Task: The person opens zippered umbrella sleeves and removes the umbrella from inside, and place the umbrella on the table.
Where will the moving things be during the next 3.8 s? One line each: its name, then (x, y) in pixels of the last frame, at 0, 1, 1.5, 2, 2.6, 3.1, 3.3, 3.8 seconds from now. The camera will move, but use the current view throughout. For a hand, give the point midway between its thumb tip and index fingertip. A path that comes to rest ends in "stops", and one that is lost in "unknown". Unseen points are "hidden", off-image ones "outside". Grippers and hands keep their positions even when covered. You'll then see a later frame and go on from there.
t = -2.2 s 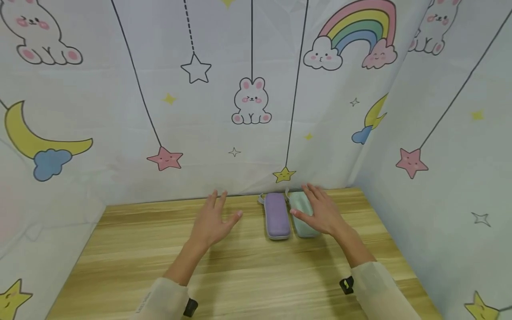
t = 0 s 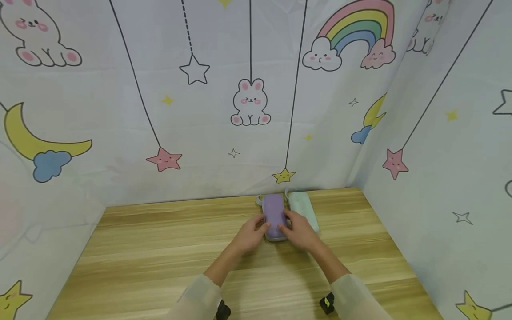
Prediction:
purple zippered umbrella case: (274, 218) (254, 234) (250, 238) (245, 243) stops
left hand: (262, 218) (244, 232) (241, 238) (235, 239) (231, 236) (233, 232) (234, 232) (235, 228)
right hand: (276, 217) (258, 234) (255, 239) (250, 243) (250, 241) (249, 238) stops

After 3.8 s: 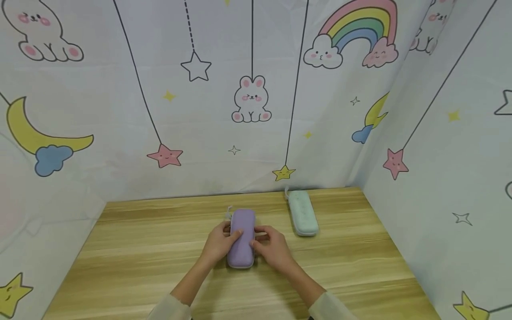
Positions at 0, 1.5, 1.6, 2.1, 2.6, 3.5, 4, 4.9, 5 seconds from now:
left hand: (234, 225) (242, 220) (243, 220) (247, 225) (248, 231) (247, 235) (246, 234) (243, 229) (243, 228)
right hand: (248, 233) (255, 211) (254, 211) (253, 217) (258, 227) (263, 231) (264, 231) (263, 225) (264, 223)

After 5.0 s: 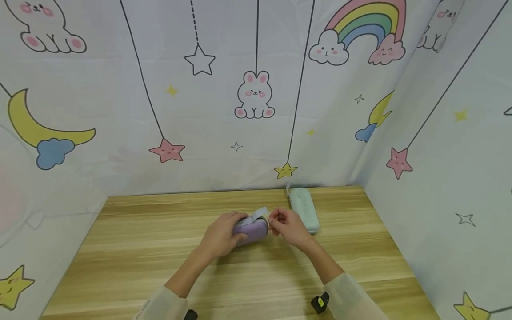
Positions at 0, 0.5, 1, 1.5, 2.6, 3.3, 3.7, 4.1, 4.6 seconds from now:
left hand: (244, 225) (242, 221) (241, 219) (239, 218) (238, 218) (235, 216) (234, 216) (232, 218) (230, 224)
right hand: (265, 220) (267, 218) (267, 217) (266, 217) (262, 214) (261, 212) (259, 212) (256, 211) (253, 213)

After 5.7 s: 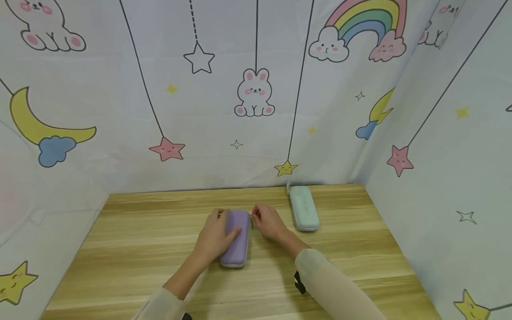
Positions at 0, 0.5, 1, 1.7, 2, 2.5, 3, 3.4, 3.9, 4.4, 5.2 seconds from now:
left hand: (231, 219) (243, 226) (241, 225) stops
right hand: (250, 214) (250, 214) (250, 215) (251, 218) (251, 219) (250, 221) (250, 224) stops

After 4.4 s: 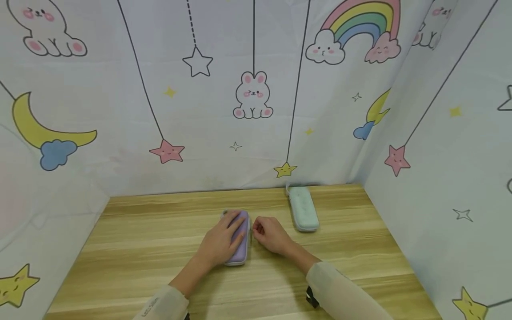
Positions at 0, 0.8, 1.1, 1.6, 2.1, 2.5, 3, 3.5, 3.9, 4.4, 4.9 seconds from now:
right hand: (250, 229) (250, 228) (250, 229) (249, 229) (250, 230) (250, 232) (250, 233) (250, 236) (249, 237) stops

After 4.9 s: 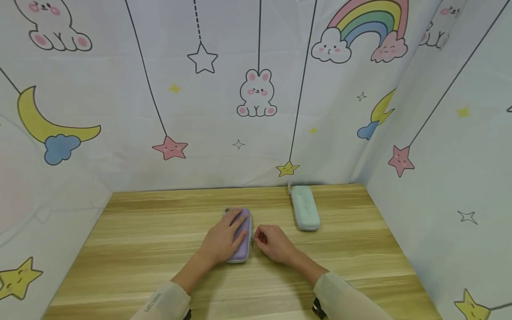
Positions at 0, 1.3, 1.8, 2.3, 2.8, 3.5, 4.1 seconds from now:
right hand: (251, 238) (251, 241) (252, 243) (251, 245) (251, 245) (251, 247) (251, 250)

